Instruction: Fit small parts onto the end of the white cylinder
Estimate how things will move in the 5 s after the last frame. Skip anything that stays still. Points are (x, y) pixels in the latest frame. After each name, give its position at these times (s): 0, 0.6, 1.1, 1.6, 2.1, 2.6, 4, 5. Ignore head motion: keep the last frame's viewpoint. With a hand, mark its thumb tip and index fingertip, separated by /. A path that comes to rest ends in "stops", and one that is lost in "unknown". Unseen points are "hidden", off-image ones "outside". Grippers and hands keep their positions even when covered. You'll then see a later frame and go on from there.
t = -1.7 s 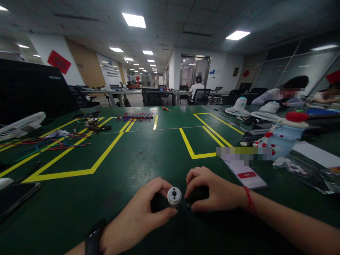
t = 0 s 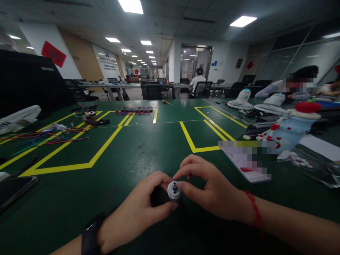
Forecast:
small dark metal gear: (175, 186) (174, 189) (185, 200) (188, 201) (177, 179) (173, 189) (171, 188) (188, 201)
right hand: (180, 187)/(174, 183) (177, 190)/(174, 190) (191, 205)/(187, 202) (200, 154)/(198, 158) (180, 182)/(179, 178) (184, 167)/(178, 161) (174, 188)/(174, 187) (195, 173)/(194, 170)

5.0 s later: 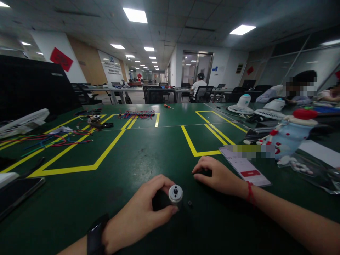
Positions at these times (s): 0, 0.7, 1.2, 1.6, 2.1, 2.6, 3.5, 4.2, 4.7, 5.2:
small dark metal gear: (190, 203) (174, 190) (177, 190) (174, 191) (188, 203) (191, 201) (176, 191) (177, 190) (182, 177) (187, 201)
right hand: (196, 176)/(195, 174) (178, 193)/(172, 185) (193, 166)/(192, 168) (176, 194)/(175, 187) (191, 208)/(187, 203) (198, 164)/(196, 166) (181, 184)/(176, 177) (193, 173)/(192, 174) (183, 181)/(183, 180) (192, 207)/(186, 202)

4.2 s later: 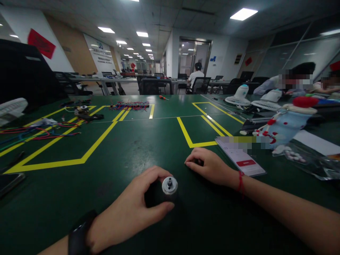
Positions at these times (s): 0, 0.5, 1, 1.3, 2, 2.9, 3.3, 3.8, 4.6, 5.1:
small dark metal gear: (170, 183) (176, 169) (181, 194) (181, 194) (176, 171) (168, 184) (168, 183) (177, 172) (184, 194) (169, 176)
left hand: (169, 204)/(173, 183) (169, 200)/(170, 190) (169, 200)/(171, 189) (169, 200)/(171, 187) (169, 200)/(171, 188) (169, 201)/(171, 189) (169, 201)/(171, 187) (168, 202)/(170, 190) (168, 201)/(171, 186) (169, 201)/(171, 187)
right hand: (188, 165)/(187, 166) (177, 173)/(176, 172) (186, 200)/(180, 195) (192, 153)/(191, 156) (179, 176)/(176, 173) (188, 151)/(185, 146) (187, 163)/(184, 161) (180, 176)/(179, 174) (188, 172)/(188, 169) (174, 179)/(169, 177)

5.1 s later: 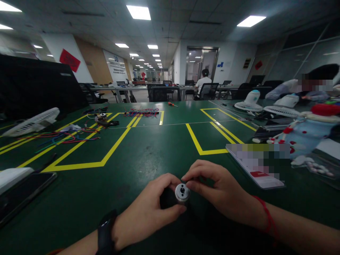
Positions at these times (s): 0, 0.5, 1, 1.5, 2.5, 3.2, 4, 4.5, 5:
small dark metal gear: (184, 182) (183, 189) (183, 189) (190, 178) (194, 197) (184, 189) (183, 189) (189, 185) (192, 184)
right hand: (189, 185)/(184, 183) (199, 173)/(189, 171) (202, 178)/(195, 179) (193, 180)/(193, 182) (196, 199)/(196, 197) (201, 159)/(200, 163) (185, 200)/(182, 192) (191, 185)/(189, 186) (196, 187)/(193, 188)

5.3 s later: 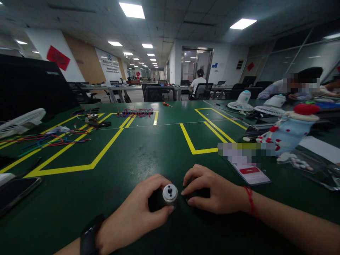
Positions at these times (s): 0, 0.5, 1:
small dark metal gear: (186, 199) (187, 200) (169, 189)
right hand: (191, 203)/(182, 197) (193, 204)/(187, 192) (173, 194)/(166, 192)

